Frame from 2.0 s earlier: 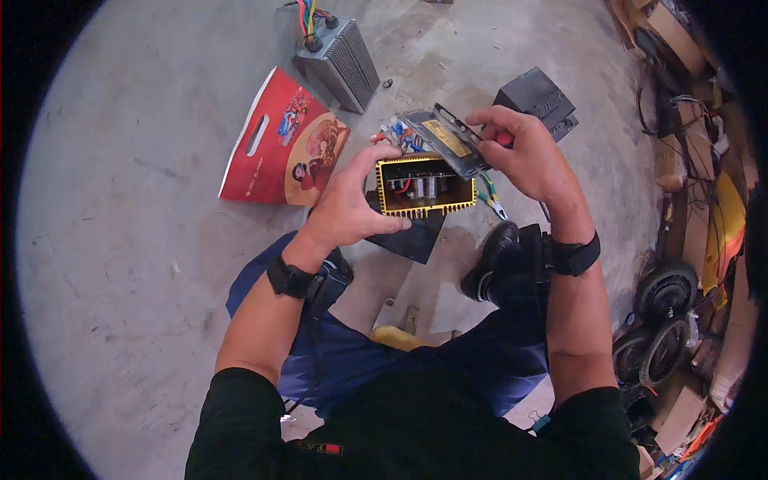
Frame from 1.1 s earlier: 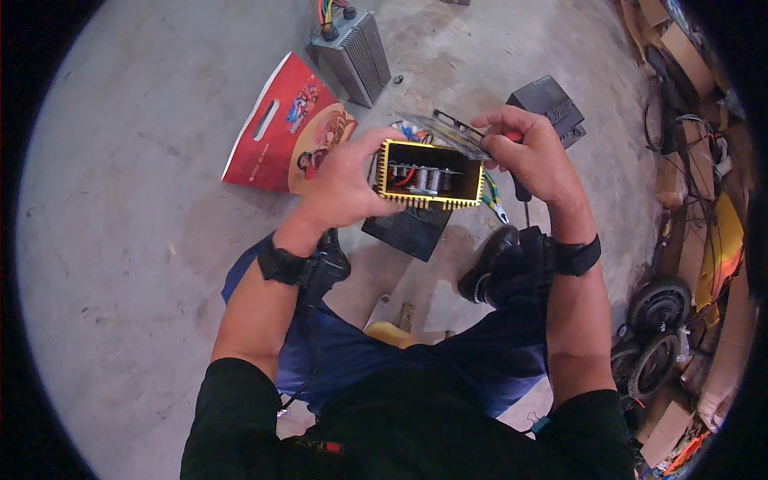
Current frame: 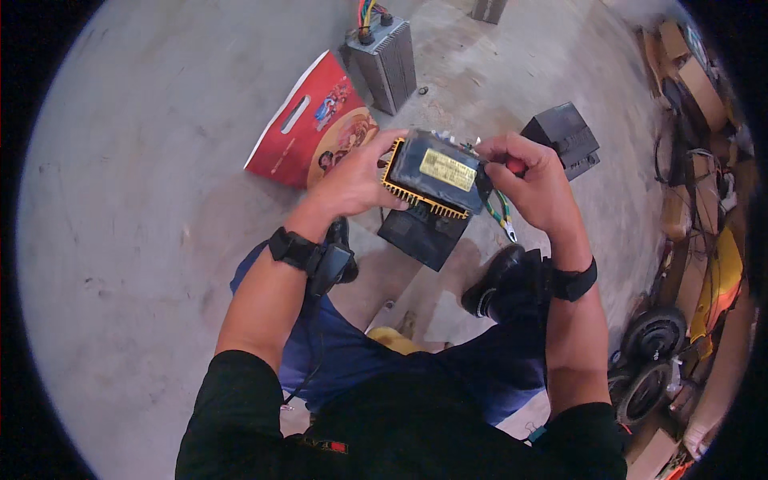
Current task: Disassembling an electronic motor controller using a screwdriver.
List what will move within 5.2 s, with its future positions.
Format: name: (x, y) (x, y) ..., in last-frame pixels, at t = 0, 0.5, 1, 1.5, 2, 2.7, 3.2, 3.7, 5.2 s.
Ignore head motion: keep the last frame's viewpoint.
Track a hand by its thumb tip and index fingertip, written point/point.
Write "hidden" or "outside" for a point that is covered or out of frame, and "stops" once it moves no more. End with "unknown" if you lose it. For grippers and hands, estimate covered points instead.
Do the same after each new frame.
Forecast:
yellow finned controller housing: (420, 192) (422, 196) (420, 199) (420, 199) (421, 200) (424, 199) (443, 201) (444, 209) (465, 211)
black end cover with yellow label: (445, 170) (441, 174) (436, 179) (431, 176) (432, 178) (433, 176) (447, 174) (458, 185) (462, 182)
red and black screwdriver: (520, 174) (511, 167) (507, 172) (503, 176) (514, 191) (529, 211) (534, 226) (544, 235) hidden
left hand: (402, 204)/(414, 136) (404, 207)/(418, 138) (403, 210)/(418, 139) (404, 209)/(418, 138) (404, 208)/(419, 135) (403, 210)/(417, 131) (410, 212)/(423, 137) (423, 217)/(440, 144) (427, 174)/(431, 139)
right hand: (494, 167)/(482, 149) (482, 162)/(482, 153) (481, 165)/(488, 163) (478, 169)/(484, 165) (477, 173)/(480, 166) (482, 167)/(482, 160) (480, 173)/(478, 168) (495, 195)/(493, 183) (487, 193)/(483, 176)

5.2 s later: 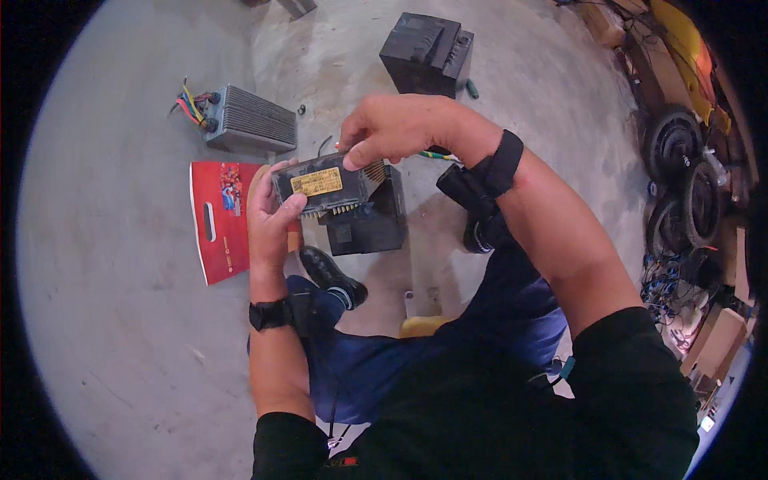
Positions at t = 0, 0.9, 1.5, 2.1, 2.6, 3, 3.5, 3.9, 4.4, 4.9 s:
red and black screwdriver: hidden (445, 141) (440, 129) (356, 164) (334, 218) (390, 191) (437, 183) (423, 207) (434, 173) (435, 179)
left hand: (301, 195)/(291, 163) (299, 183)/(288, 158) (260, 175)/(269, 161) (250, 227)/(239, 217) (412, 265)/(395, 266) (426, 272)/(400, 279) (420, 260)/(411, 268) (416, 265)/(403, 267) (408, 272)/(396, 269) (384, 280)/(374, 268)
right hand: (350, 168)/(349, 153) (361, 161)/(353, 139) (362, 133)/(361, 120) (341, 30)/(288, 73) (334, 103)/(312, 135) (352, 105)/(350, 112) (408, 147)/(423, 142) (419, 191)/(420, 178) (432, 152)/(440, 149) (430, 161)/(435, 154)

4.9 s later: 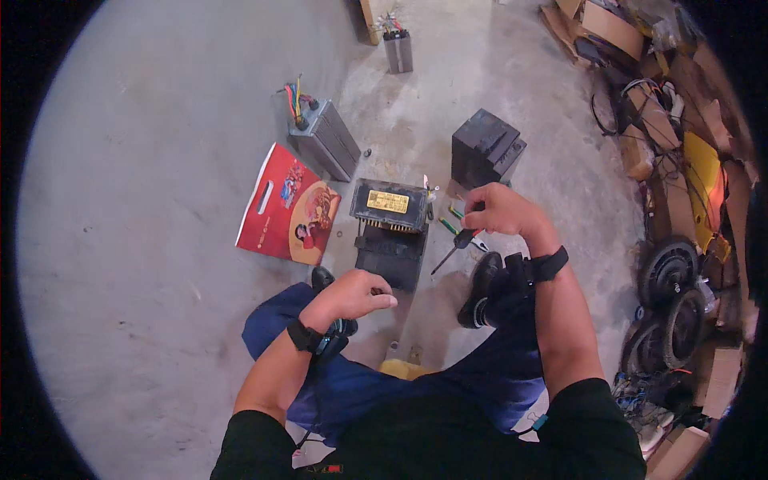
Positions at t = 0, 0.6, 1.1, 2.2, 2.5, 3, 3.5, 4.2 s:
red and black screwdriver: (463, 239) (421, 289) (419, 297) (419, 299) (421, 297) (421, 297) (422, 291) (490, 181)
left hand: (393, 306)/(386, 296) (418, 313)/(409, 311) (413, 316)/(400, 315) (413, 317)/(398, 316) (415, 317)/(401, 315) (401, 315)/(401, 315) (408, 311)/(401, 306) (423, 324)/(415, 310)
right hand: (465, 223)/(470, 221) (428, 292)/(425, 274) (426, 300)/(428, 284) (425, 300)/(429, 285) (426, 299)/(431, 284) (428, 297)/(432, 282) (434, 295)/(432, 279) (498, 191)/(502, 181)

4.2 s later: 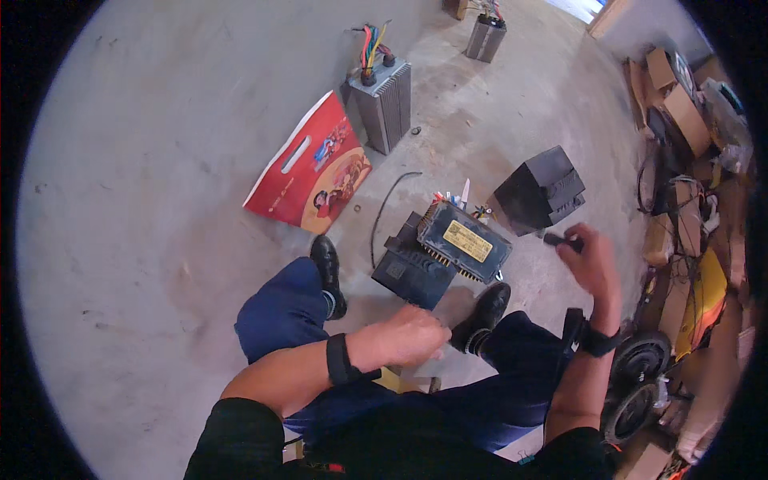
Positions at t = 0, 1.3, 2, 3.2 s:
red and black screwdriver: (557, 240) (433, 131) (447, 134) (444, 148)
small black round cap: (415, 131) (415, 131) (423, 133) (406, 145)
left hand: (438, 358)/(433, 340) (434, 346)/(442, 337) (434, 347)/(437, 337) (425, 345)/(433, 336)
right hand: (560, 255)/(566, 245) (445, 139)/(434, 128) (461, 138)/(452, 131) (455, 149)/(449, 144)

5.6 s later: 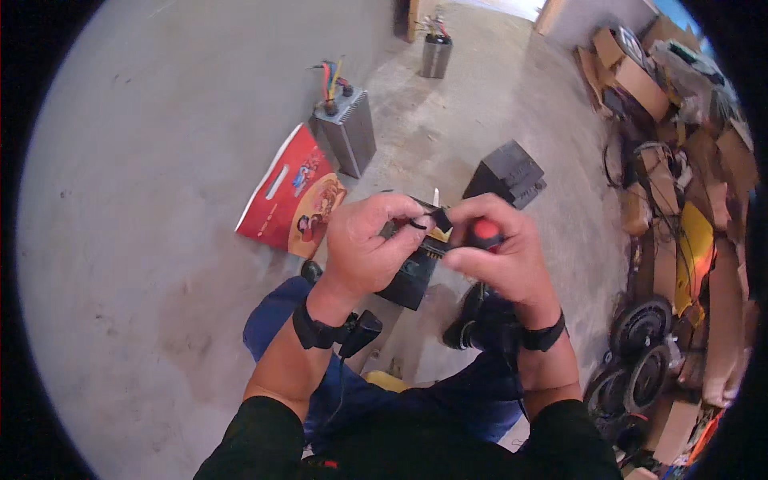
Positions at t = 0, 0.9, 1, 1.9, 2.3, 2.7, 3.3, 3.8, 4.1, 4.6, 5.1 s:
red and black screwdriver: (484, 236) (498, 271) (507, 267) (532, 264) (531, 263) (528, 270) (530, 264) (521, 248) (557, 286) (573, 372) (542, 382)
small black round cap: (440, 218) (498, 232) (500, 233) (513, 240) (515, 248) (507, 251) (513, 257) (542, 280) (579, 341) (592, 426) (517, 412)
left hand: (422, 223)/(417, 212) (452, 243)/(455, 222) (450, 238)/(454, 218) (491, 264)/(488, 248) (481, 269)/(491, 255) (474, 269)/(472, 254) (482, 275)/(476, 263) (463, 273)/(461, 280) (481, 299)/(474, 306) (509, 394)/(494, 381) (488, 397)/(496, 375)
right hand: (446, 259)/(454, 226) (493, 235)/(493, 232) (496, 241)/(495, 237) (503, 261)/(511, 251) (503, 267)/(508, 259) (524, 263)/(523, 256) (506, 259)/(497, 245) (507, 268)/(497, 257) (549, 316)/(532, 302) (563, 400)/(554, 383) (528, 403)/(521, 397)

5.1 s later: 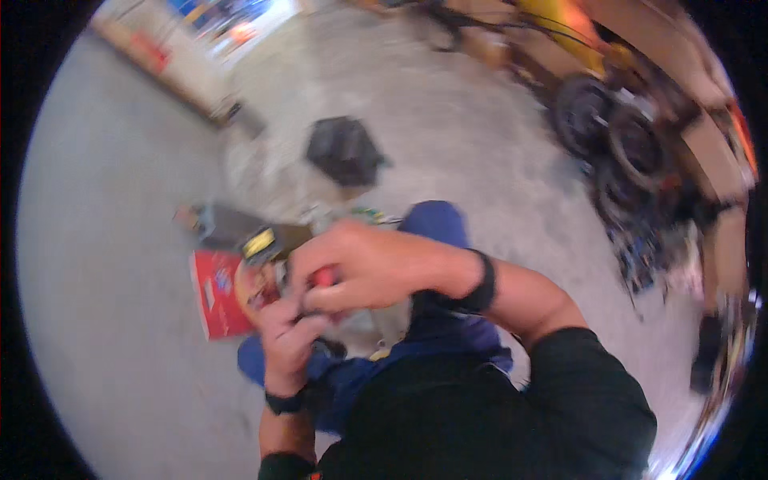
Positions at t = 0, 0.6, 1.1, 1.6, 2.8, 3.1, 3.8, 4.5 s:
yellow finned controller housing: (288, 239) (288, 239) (288, 239) (288, 239) (288, 239) (288, 239) (288, 239) (290, 262)
black end cover with yellow label: (259, 244) (259, 244) (259, 244) (259, 244) (259, 244) (259, 244) (259, 244) (277, 245)
red and black screwdriver: (323, 280) (307, 299) (296, 286) (304, 284) hidden hidden (285, 184) (305, 220)
small black round cap: (294, 317) (272, 336) (331, 468) hidden outside hidden hidden hidden
left hand: (324, 318)/(333, 298) (297, 323)/(296, 326) (342, 454)/(339, 454) (456, 447)/(450, 445) (456, 474)/outside outside (266, 268)/(229, 242) (274, 273)/(253, 234)
right hand: (316, 304)/(312, 303) (304, 309)/(287, 309) (297, 299)/(292, 299) (306, 298)/(305, 297) (308, 291)/(308, 289) (319, 336)/(313, 336) (277, 208)/(270, 191) (311, 244)/(284, 221)

